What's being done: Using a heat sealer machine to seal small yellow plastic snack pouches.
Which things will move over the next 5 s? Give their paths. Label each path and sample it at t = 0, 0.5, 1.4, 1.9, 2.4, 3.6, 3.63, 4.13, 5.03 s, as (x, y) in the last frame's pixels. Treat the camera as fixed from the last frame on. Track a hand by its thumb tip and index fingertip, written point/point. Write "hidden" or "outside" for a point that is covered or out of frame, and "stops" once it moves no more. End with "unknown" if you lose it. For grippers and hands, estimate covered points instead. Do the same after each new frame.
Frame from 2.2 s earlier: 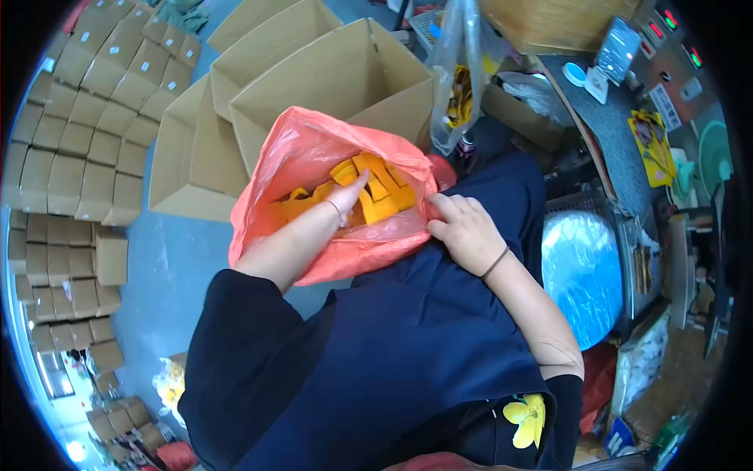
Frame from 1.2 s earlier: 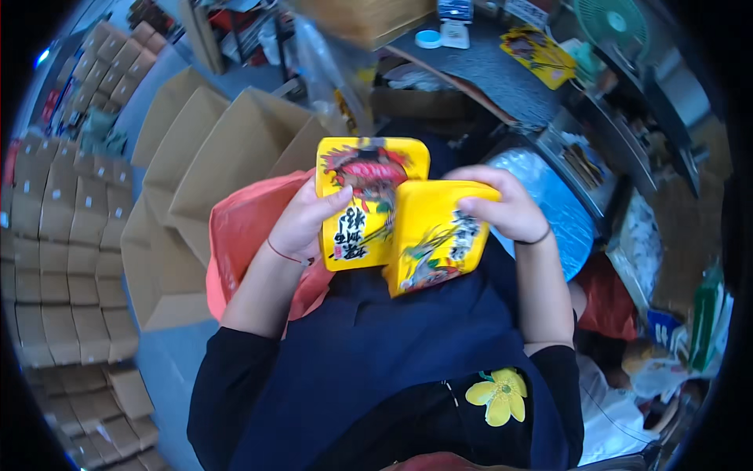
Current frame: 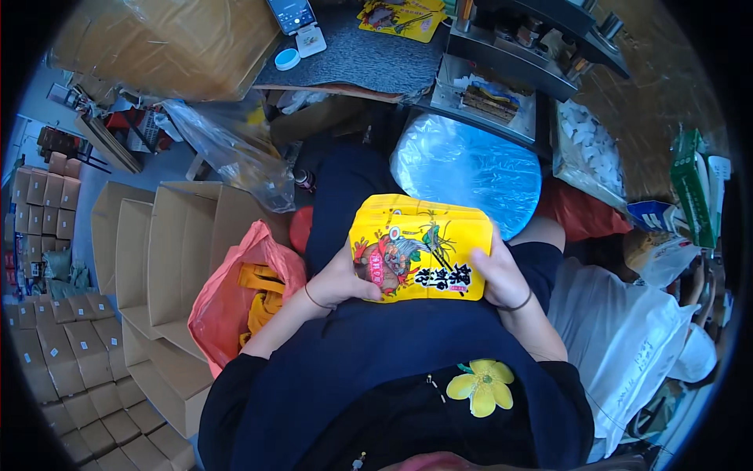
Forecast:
stack of yellow pouches: (420, 250) (424, 231) (379, 32) (410, 38) (410, 36) (400, 30) stops
stack of yellow pouches: hidden hidden hidden hidden hidden (272, 277) (273, 279) (267, 298) (350, 264)
left hand: (380, 292)/(391, 219) (393, 256)/(399, 204) (363, 47)/(351, 24) (391, 43)/(367, 21) (391, 46)/(373, 7) (270, 280)/(271, 288) (267, 274)/(270, 282) (257, 303)/(246, 292) (309, 215)/(372, 168)
right hand: (466, 244)/(462, 211) (532, 201)/(523, 222) (467, 213)/(469, 232) (456, 210)/(463, 230) (459, 210)/(465, 229) (437, 224)/(449, 231) (436, 225)/(448, 231) (437, 226)/(456, 235) (574, 190)/(567, 158)

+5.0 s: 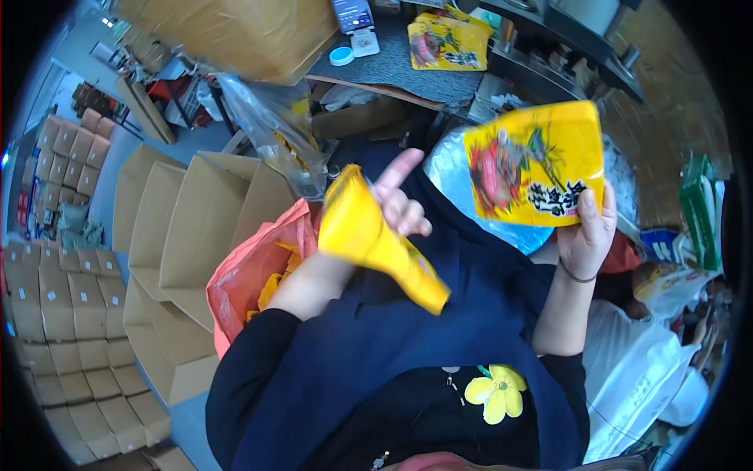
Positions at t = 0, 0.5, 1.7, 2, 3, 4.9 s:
stack of yellow pouches: (379, 239) (401, 305) (474, 252) (472, 212) (490, 194) (440, 52)
left hand: (348, 189)/(410, 157) (343, 263)/(387, 258) (443, 247)/(461, 214) (445, 235)/(435, 175) (441, 219)/(431, 141) (283, 228)/(275, 235)
right hand: (587, 198)/(584, 169) (483, 247)/(455, 226) (526, 231)/(505, 219) (518, 232)/(493, 240) (687, 292)/(690, 292) (635, 240)/(640, 238)

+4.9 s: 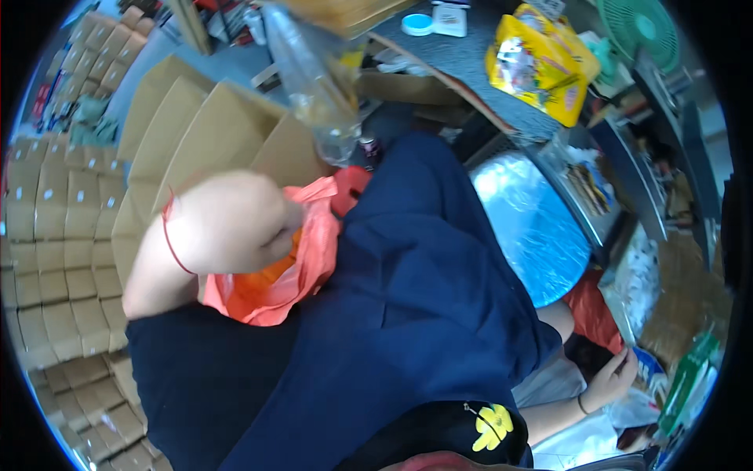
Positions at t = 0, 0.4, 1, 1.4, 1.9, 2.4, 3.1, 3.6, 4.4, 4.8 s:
stack of yellow pouches: hidden (294, 239) (288, 249) (255, 268) (542, 377) (530, 377) (539, 362) (571, 328) (560, 87) (550, 68)
left hand: (286, 230)/(276, 232) (306, 207)/(300, 210) (289, 220)/(289, 216) (250, 262)/(238, 200) (456, 360)/(514, 210) (516, 342)/(544, 330) (518, 350)/(543, 311) (493, 276)/(518, 238) (504, 72)/(498, 50) (501, 64)/(481, 16)
right hand: (626, 349)/(631, 347) (599, 283)/(602, 277) (551, 290)/(553, 286) (456, 304)/(473, 270) (520, 386)/(556, 355) (519, 380)/(543, 349) (545, 342)/(533, 314) (598, 387)/(590, 382) (548, 329)/(552, 327) (518, 309)/(523, 305)

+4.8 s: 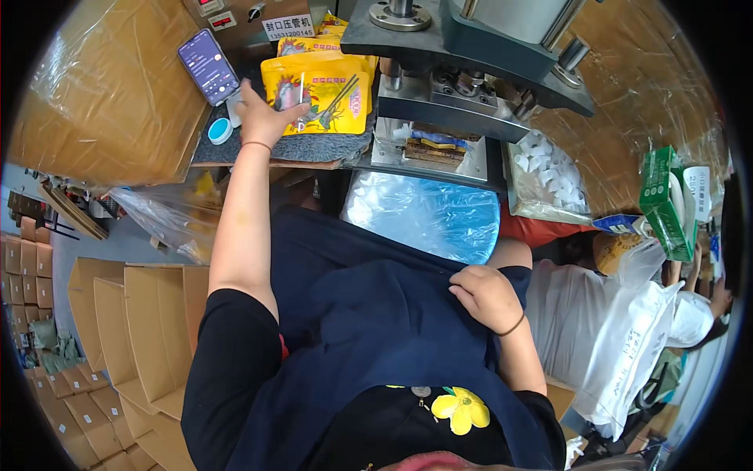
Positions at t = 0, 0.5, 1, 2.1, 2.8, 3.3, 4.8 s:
stack of yellow pouches: (318, 94) (329, 110) stops
yellow snack pouch: hidden hidden (326, 154) (451, 239) (434, 193) (434, 193) hidden
yellow snack pouch: hidden hidden hidden hidden (328, 118) (420, 199) (459, 210)
white plastic spout: hidden hidden hidden hidden (503, 207) (472, 178) hidden
left hand: (303, 107)/(264, 81) (328, 116)/(326, 87) (329, 174)/(336, 152) (445, 242)/(454, 237) (355, 146)/(334, 117) (410, 216)/(406, 217) (423, 224)/(417, 224)
right hand: (457, 289)/(459, 283) (462, 451)/outside (541, 175)/(543, 158) (492, 181)/(484, 166) (493, 212)/(496, 200) (466, 184)/(466, 176) (464, 183)/(471, 169)

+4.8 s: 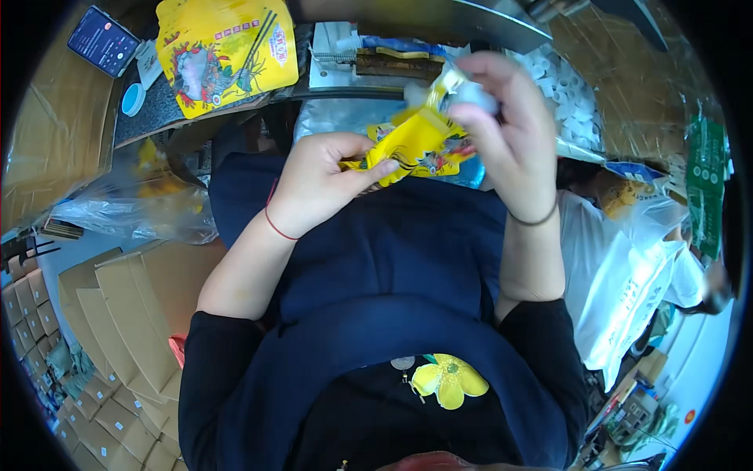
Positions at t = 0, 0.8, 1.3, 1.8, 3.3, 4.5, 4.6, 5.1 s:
yellow snack pouch: (406, 139) (397, 123) (394, 125) hidden hidden hidden hidden hidden
yellow snack pouch: hidden (226, 61) (262, 94) (404, 152) (413, 123) hidden hidden hidden
yellow snack pouch: hidden hidden hidden (250, 112) (373, 136) (369, 136) (369, 136) hidden
yellow snack pouch: hidden hidden hidden hidden (222, 61) (435, 189) (427, 185) (400, 124)
white plastic spout: hidden hidden (551, 70) (431, 93) hidden hidden hidden hidden
left hand: (390, 165)/(382, 163) (391, 126)/(405, 109) (264, 105)/(256, 76) (393, 164)/(399, 160) (362, 158)/(360, 149) (428, 204)/(441, 192) (423, 204)/(437, 188) (343, 89)/(316, 61)
right hand: (446, 112)/(458, 89) (526, 92)/(526, 73) (549, 83)/(558, 72) (440, 98)/(441, 90) (450, 114)/(446, 104) (510, 98)/(507, 85) (525, 87)/(524, 73) (543, 98)/(544, 77)

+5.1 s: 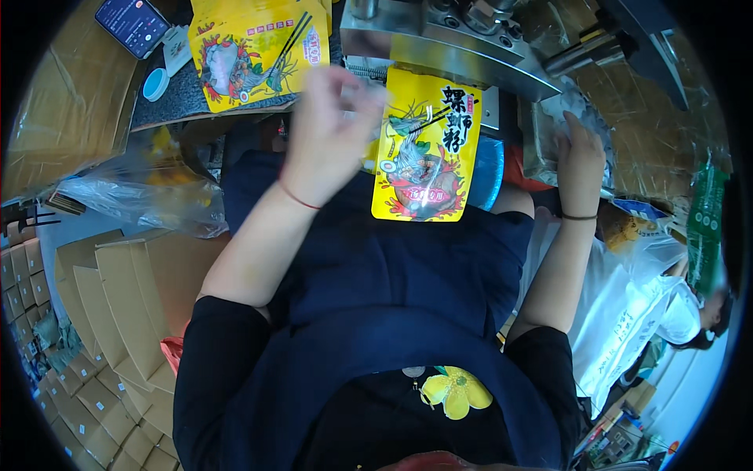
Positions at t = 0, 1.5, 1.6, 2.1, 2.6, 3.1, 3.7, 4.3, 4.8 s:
yellow snack pouch: hidden (265, 53) (269, 67) (433, 160) (438, 147) (434, 145) hidden hidden hidden
yellow snack pouch: hidden hidden hidden hidden (267, 53) (304, 103) (448, 207) (427, 144) (427, 144)
yellow snack pouch: hidden hidden hidden hidden hidden hidden (264, 57) (266, 58) (406, 159)
white plastic spout: hidden hidden (570, 141) (454, 115) hidden hidden hidden hidden hidden
left hand: (376, 105)/(352, 72) (341, 75)/(291, 35) (300, 103)/(295, 64) (413, 175)/(412, 168) (432, 145)/(442, 129) (299, 123)/(311, 88) (444, 210)/(453, 211) (329, 87)/(294, 48) (384, 176)/(393, 162)
right hand: (562, 133)/(565, 113) (564, 145)/(567, 124) (568, 144)/(577, 130) (484, 122)/(484, 119) (564, 151)/(569, 136) (576, 146)/(582, 131) (495, 147)/(477, 142) (561, 127)/(568, 112) (471, 139)/(472, 120)

